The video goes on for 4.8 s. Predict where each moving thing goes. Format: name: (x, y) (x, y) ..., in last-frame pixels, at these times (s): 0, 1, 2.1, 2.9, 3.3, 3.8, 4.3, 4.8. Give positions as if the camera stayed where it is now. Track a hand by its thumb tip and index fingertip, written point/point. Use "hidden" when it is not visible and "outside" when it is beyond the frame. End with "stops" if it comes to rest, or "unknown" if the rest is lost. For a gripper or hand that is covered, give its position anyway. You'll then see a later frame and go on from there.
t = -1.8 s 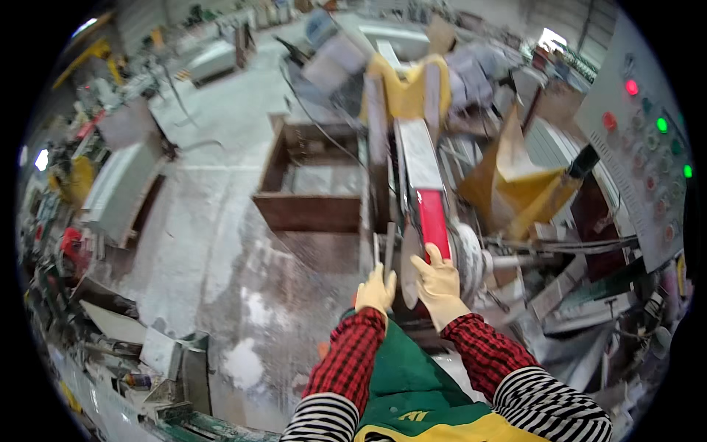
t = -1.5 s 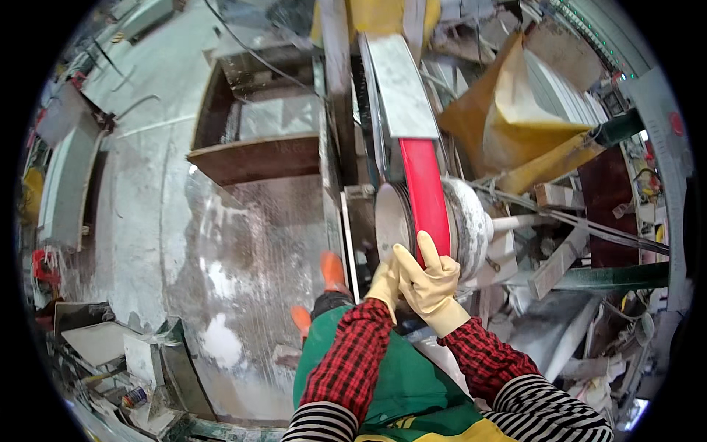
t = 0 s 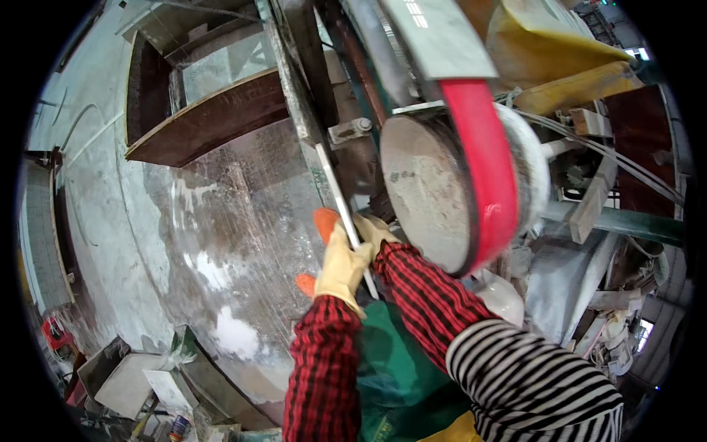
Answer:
white marble tile: hidden hidden (450, 389) outside outside outside outside outside
white marble tile: (436, 28) (436, 28) (436, 28) (436, 28) (436, 28) (436, 28) (436, 28) outside
left hand: (368, 243)/(355, 221) (379, 265)/(342, 228) (345, 397)/(323, 344) outside outside outside outside outside
right hand: (354, 225)/(351, 217) (363, 226)/(368, 214) (494, 341)/(462, 296) (455, 67)/(450, 31) (448, 93)/(439, 51) (473, 103)/(458, 70) (423, 77)/(441, 45) (424, 76)/(429, 45)

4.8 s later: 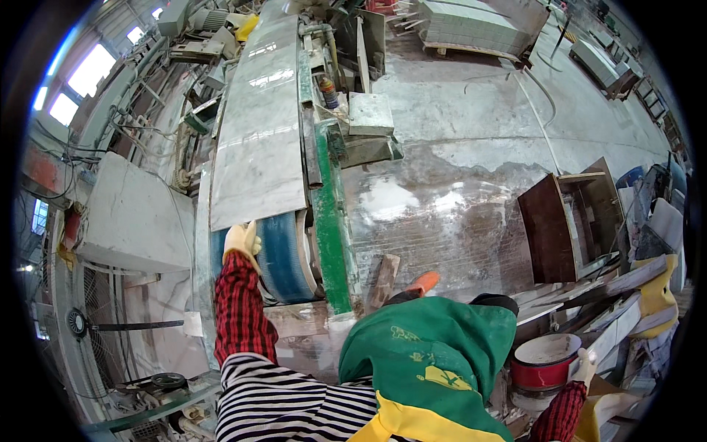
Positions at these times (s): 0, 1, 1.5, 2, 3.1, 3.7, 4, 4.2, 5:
white marble tile: (613, 335) (270, 248) (256, 229) (257, 225) (262, 220) hidden hidden hidden hidden
left hand: (255, 216)/(255, 229) (268, 252)/(272, 238) (252, 237)/(261, 225) (254, 231)/(264, 229) (246, 235)/(253, 239) (270, 228)/(259, 227) (355, 233)/(348, 210) (351, 237)/(346, 216) (349, 239)/(347, 222)
right hand: (585, 347)/(590, 353) (454, 272)/(455, 236) (549, 297)/(553, 284) (544, 293)/(547, 280) (565, 319)/(567, 309) (594, 340)/(602, 346) (591, 335)/(600, 342) (590, 338)/(599, 344) (583, 340)/(572, 345)

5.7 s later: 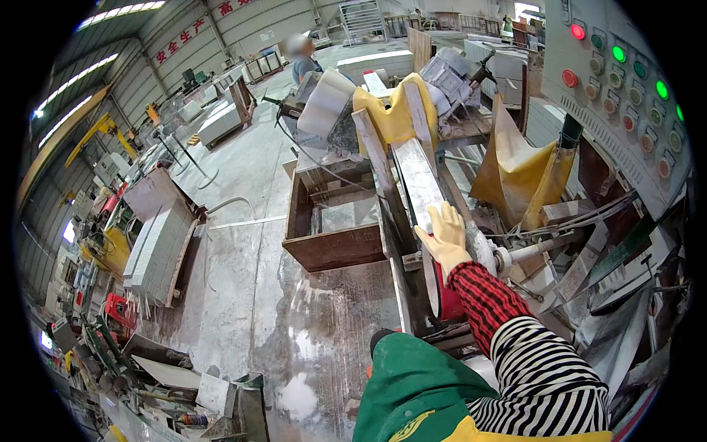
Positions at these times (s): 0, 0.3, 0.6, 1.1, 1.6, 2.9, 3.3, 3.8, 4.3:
white marble tile: (423, 192) (424, 195) (434, 217) (434, 222) (347, 256) outside outside hidden hidden
left hand: outside outside outside outside (295, 400)/(287, 389) outside outside outside outside
right hand: (422, 229)/(432, 211) (421, 236)/(434, 214) (427, 259)/(443, 237) (429, 257)/(443, 226) (379, 298)/(366, 268) (445, 244)/(435, 232) (442, 243)/(438, 241) (432, 251)/(441, 262) (419, 240)/(426, 226)

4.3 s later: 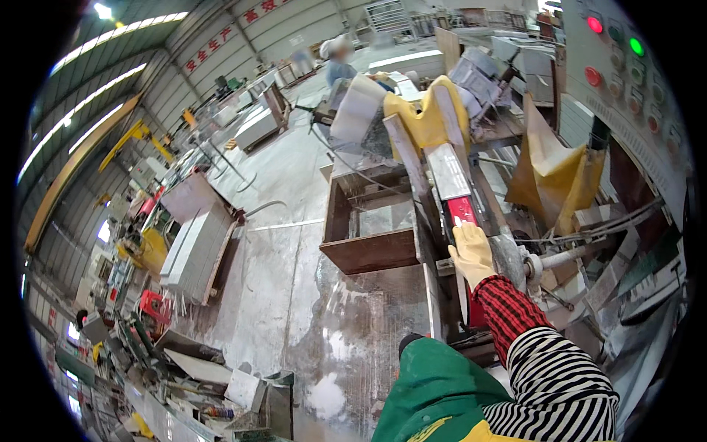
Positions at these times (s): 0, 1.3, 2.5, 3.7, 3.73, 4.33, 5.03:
right hand: (451, 246)/(458, 232) (455, 263)/(461, 243) (458, 277)/(463, 259) (464, 254)/(468, 242) (464, 255)/(468, 243) (464, 262)/(470, 248) (466, 270)/(472, 254)

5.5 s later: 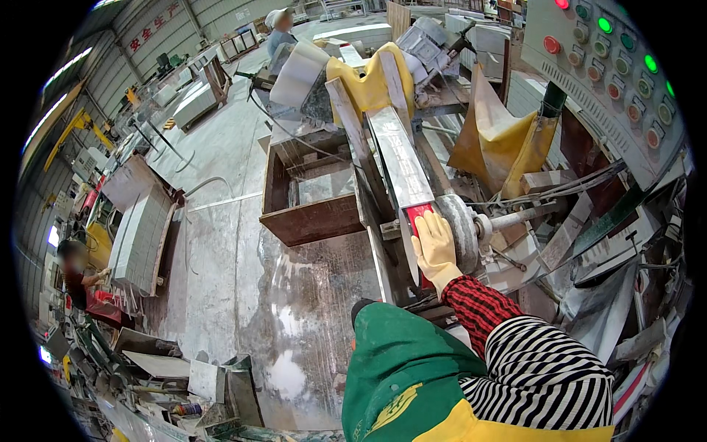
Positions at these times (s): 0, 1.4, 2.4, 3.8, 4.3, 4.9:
white marble tile: (401, 161) (343, 204) outside outside outside hidden
left hand: (286, 434)/(278, 439) (291, 386)/(287, 374) outside outside (290, 438)/(273, 438) (288, 435)/(278, 432)
right hand: (415, 236)/(420, 219) (380, 235)/(380, 199) (357, 222)/(356, 210) (412, 215)/(411, 204) (409, 227)/(408, 215) (405, 208)/(410, 197)

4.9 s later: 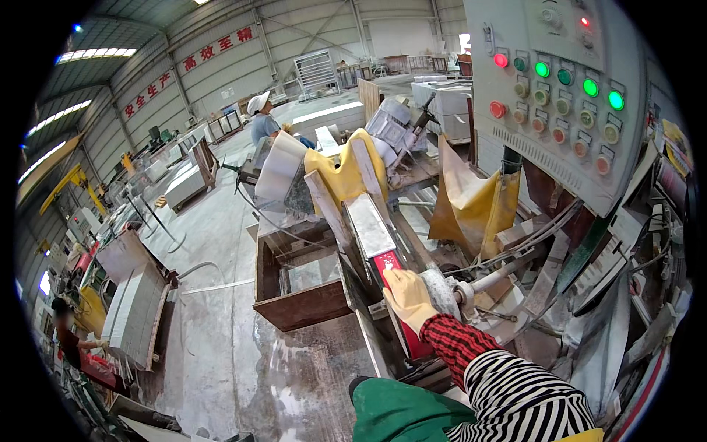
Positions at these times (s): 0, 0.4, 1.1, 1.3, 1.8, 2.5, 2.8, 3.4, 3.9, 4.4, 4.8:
white marble tile: (370, 227) (370, 227) (370, 227) (370, 227) (370, 227) (370, 227) (370, 227) (370, 227) (373, 238) (387, 257) (298, 323)
left hand: outside outside outside outside outside outside outside outside outside outside outside/(289, 440)
right hand: (387, 290)/(390, 280) (386, 288)/(389, 275) (391, 294)/(392, 282) (393, 296)/(393, 282) (414, 290)/(409, 275) (401, 303)/(398, 289) (397, 294)/(397, 279) (382, 290)/(381, 270) (383, 273)/(385, 247) (393, 289)/(394, 253) (341, 351)/(322, 319)

